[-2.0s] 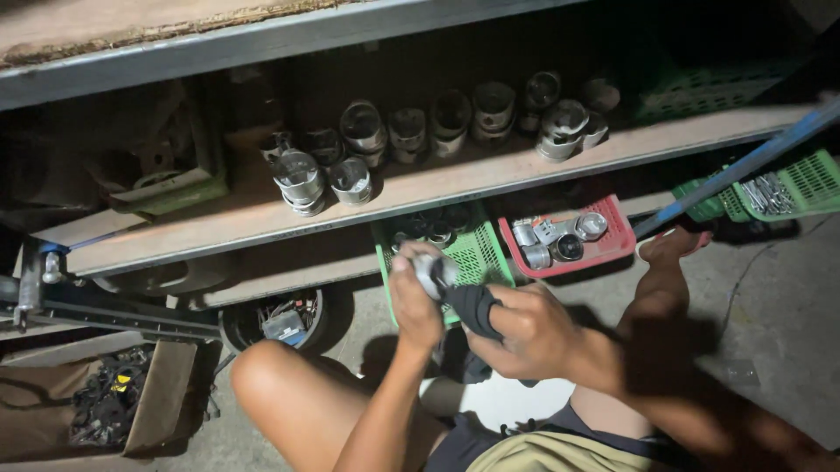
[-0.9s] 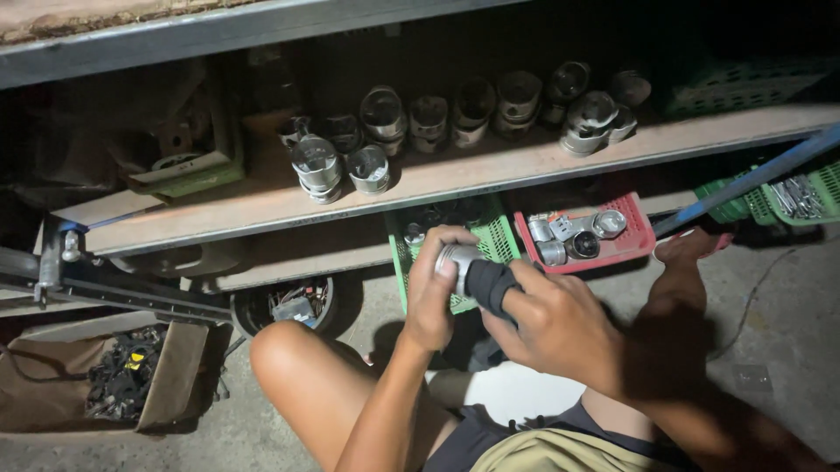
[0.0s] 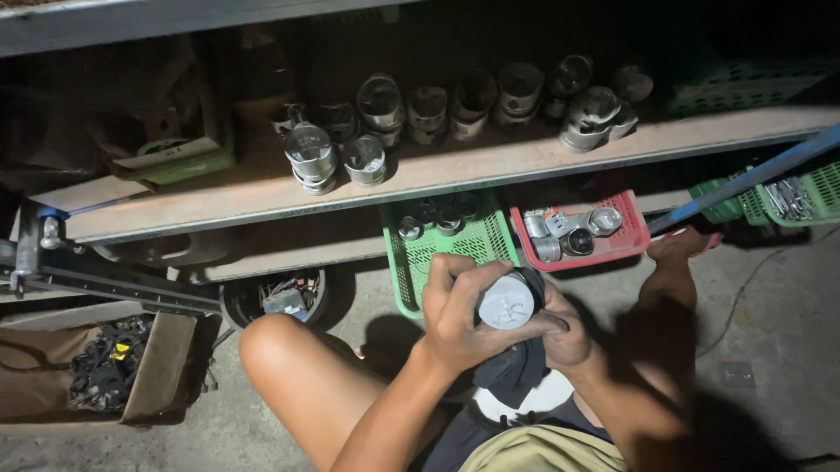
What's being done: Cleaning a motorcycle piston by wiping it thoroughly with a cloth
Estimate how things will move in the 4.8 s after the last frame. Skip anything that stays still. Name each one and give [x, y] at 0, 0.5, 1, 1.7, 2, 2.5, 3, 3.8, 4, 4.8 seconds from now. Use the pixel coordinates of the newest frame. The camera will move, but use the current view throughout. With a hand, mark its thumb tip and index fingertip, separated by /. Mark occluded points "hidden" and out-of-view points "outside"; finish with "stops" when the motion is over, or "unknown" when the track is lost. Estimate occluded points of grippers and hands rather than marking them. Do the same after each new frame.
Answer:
silver motorcycle piston: [507, 303] [507, 297] [497, 277] [510, 284] [474, 272] [486, 276] [490, 282] [494, 283] [491, 285] [490, 298]
dark grey cloth: [514, 357] [517, 371] [529, 305] [531, 347] [535, 324] [553, 313] [549, 301] [543, 302] [539, 308] [526, 327]
left hand: [547, 307]/[506, 262] [554, 317]/[514, 258] [507, 317]/[501, 240] [519, 324]/[511, 251] [440, 273]/[488, 232] [452, 277]/[491, 225] [468, 279]/[495, 254] [498, 303]/[487, 253] [488, 296]/[503, 258] [473, 275]/[514, 287]
right hand: [535, 314]/[514, 283] [541, 319]/[518, 286] [514, 323]/[526, 339] [548, 328]/[545, 337] [555, 328]/[529, 294] [553, 322]/[536, 283] [543, 307]/[531, 280] [537, 330]/[520, 285] [535, 339]/[525, 306] [531, 359]/[537, 345]

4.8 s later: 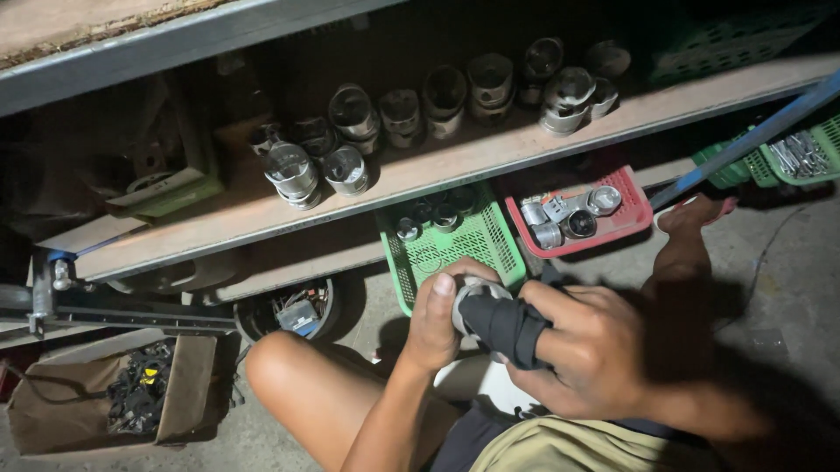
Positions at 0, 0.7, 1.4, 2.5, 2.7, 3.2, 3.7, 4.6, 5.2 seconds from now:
silver motorcycle piston: [470, 300] [466, 297] [462, 301] [471, 304] [474, 296] [496, 299] [484, 296] [464, 277] [478, 282]
dark grey cloth: [505, 326] [518, 317] [536, 335] [514, 326] [505, 319] [544, 345] [541, 322] [573, 319] [532, 335]
left hand: [447, 280]/[495, 286] [445, 309]/[464, 261] [430, 308]/[463, 256] [442, 274]/[490, 287] [449, 268]/[497, 283] [461, 266]/[507, 279] [461, 285]/[500, 267] [430, 267]/[469, 241] [450, 286]/[477, 250]
right hand: [513, 359]/[516, 344] [520, 335]/[528, 327] [538, 348]/[517, 326] [520, 363]/[524, 350] [515, 351]/[517, 336] [565, 367]/[566, 356] [548, 353]/[539, 331] [565, 321]/[554, 281] [531, 362]/[533, 341]

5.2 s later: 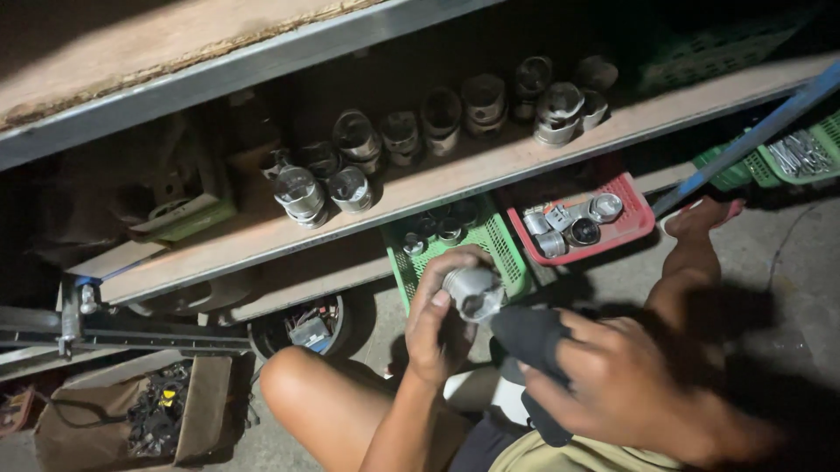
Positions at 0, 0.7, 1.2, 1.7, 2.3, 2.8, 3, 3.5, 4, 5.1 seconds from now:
silver motorcycle piston: [475, 294] [478, 282] [459, 291] [458, 291] [464, 280] [472, 291] [479, 309] [470, 308] [461, 307] [474, 321]
dark grey cloth: [532, 344] [496, 313] [535, 338] [545, 333] [498, 317] [491, 315] [496, 330] [500, 322] [539, 354] [533, 334]
left hand: [448, 298]/[474, 262] [451, 270]/[469, 272] [426, 266]/[449, 266] [427, 264]/[450, 260] [450, 280]/[463, 267] [452, 268]/[479, 281] [461, 269]/[488, 301] [466, 269]/[483, 302] [412, 266]/[469, 277] [415, 277]/[483, 292]
right hand: [531, 369]/[532, 349] [496, 347]/[508, 325] [535, 329]/[516, 301] [541, 344]/[521, 303] [496, 347]/[516, 330] [523, 348]/[540, 333] [521, 366]/[529, 347] [521, 348]/[524, 336] [565, 375]/[573, 372] [540, 330]/[570, 337]

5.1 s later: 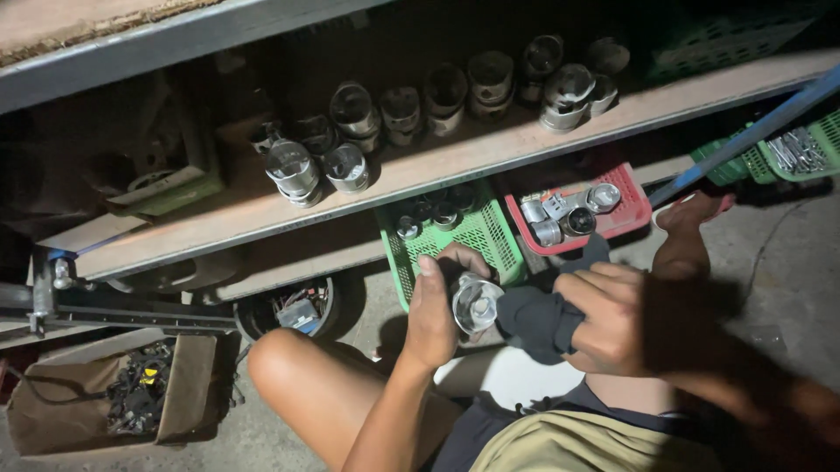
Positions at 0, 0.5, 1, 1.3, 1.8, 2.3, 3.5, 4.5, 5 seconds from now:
silver motorcycle piston: [476, 304] [469, 307] [467, 306] [467, 306] [464, 264] [467, 264] [493, 272] [507, 287] [520, 291]
dark grey cloth: [538, 320] [512, 344] [521, 340] [514, 341] [547, 320] [518, 305] [533, 312] [579, 308] [554, 345]
left hand: [418, 257]/[486, 275] [409, 264]/[478, 276] [414, 274]/[470, 273] [406, 273]/[470, 274] [425, 252]/[463, 233] [421, 247]/[481, 241] [512, 282]/[477, 244] [470, 291]/[516, 245] [514, 316]/[519, 262]
right hand: [546, 316]/[576, 324] [532, 382]/[548, 365] [513, 346]/[510, 344] [512, 356]/[506, 350] [544, 329]/[537, 301] [523, 318]/[507, 286] [530, 336]/[516, 311] [566, 321]/[559, 282] [549, 325]/[541, 334]

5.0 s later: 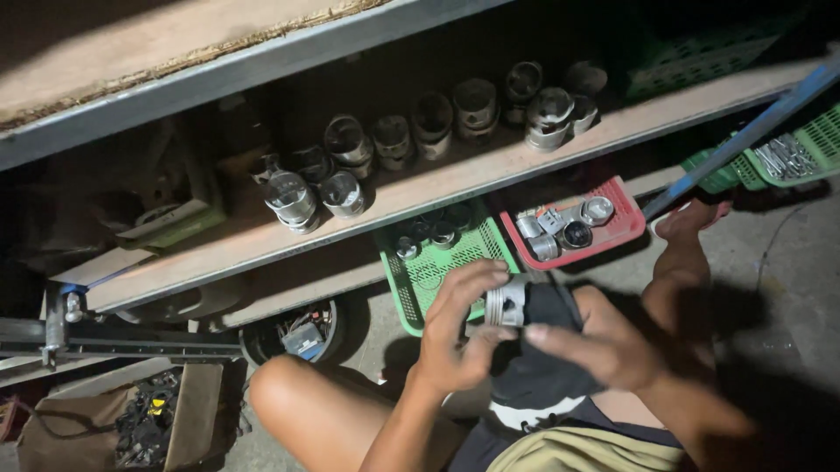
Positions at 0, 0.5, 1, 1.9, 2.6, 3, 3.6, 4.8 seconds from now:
silver motorcycle piston: [507, 303] [485, 301] [490, 277] [468, 304] [460, 291] [511, 269] [506, 289] [480, 286]
dark grey cloth: [543, 354] [516, 314] [520, 310] [520, 303] [493, 298] [537, 252] [530, 277] [508, 287]
left hand: [503, 328]/[502, 275] [460, 274]/[496, 293] [484, 303]/[488, 257] [474, 326]/[481, 269] [422, 264]/[470, 259] [488, 262]/[492, 250] [526, 303]/[492, 273] [484, 285]/[478, 293]
right hand: [538, 334]/[531, 344] [507, 327]/[539, 326] [512, 320]/[509, 313] [501, 321]/[508, 302] [482, 323]/[486, 280] [510, 280]/[508, 250] [522, 274]/[517, 290] [465, 320]/[497, 281]

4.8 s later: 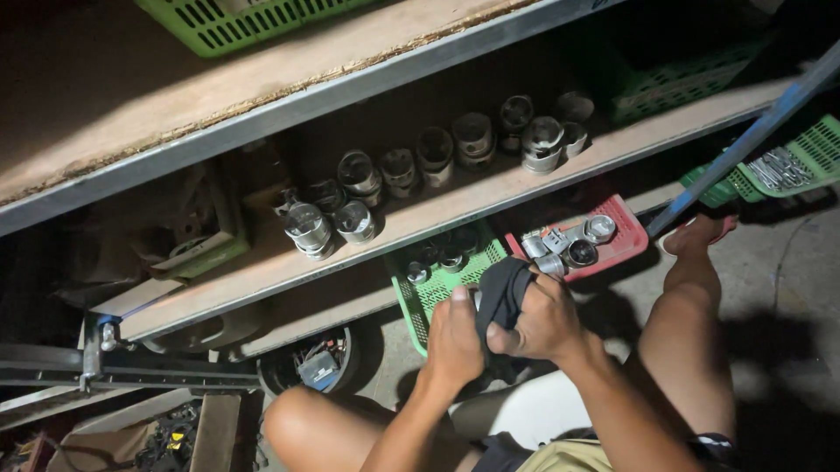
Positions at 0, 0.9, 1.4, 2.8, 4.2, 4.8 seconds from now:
silver motorcycle piston: [476, 300] hidden hidden hidden [463, 275] [463, 272]
dark grey cloth: [501, 299] [509, 320] [502, 331] [504, 329] [552, 318] [524, 317]
left hand: [479, 299]/[476, 307] [498, 311]/[477, 289] [487, 291]/[496, 306] [490, 278]/[485, 288] [440, 280]/[464, 253] [481, 298]/[461, 248]
right hand: [461, 331]/[491, 295] [478, 318]/[511, 302] [479, 307]/[515, 298] [484, 291]/[521, 282] [557, 288]/[560, 297] [553, 319]/[549, 269]

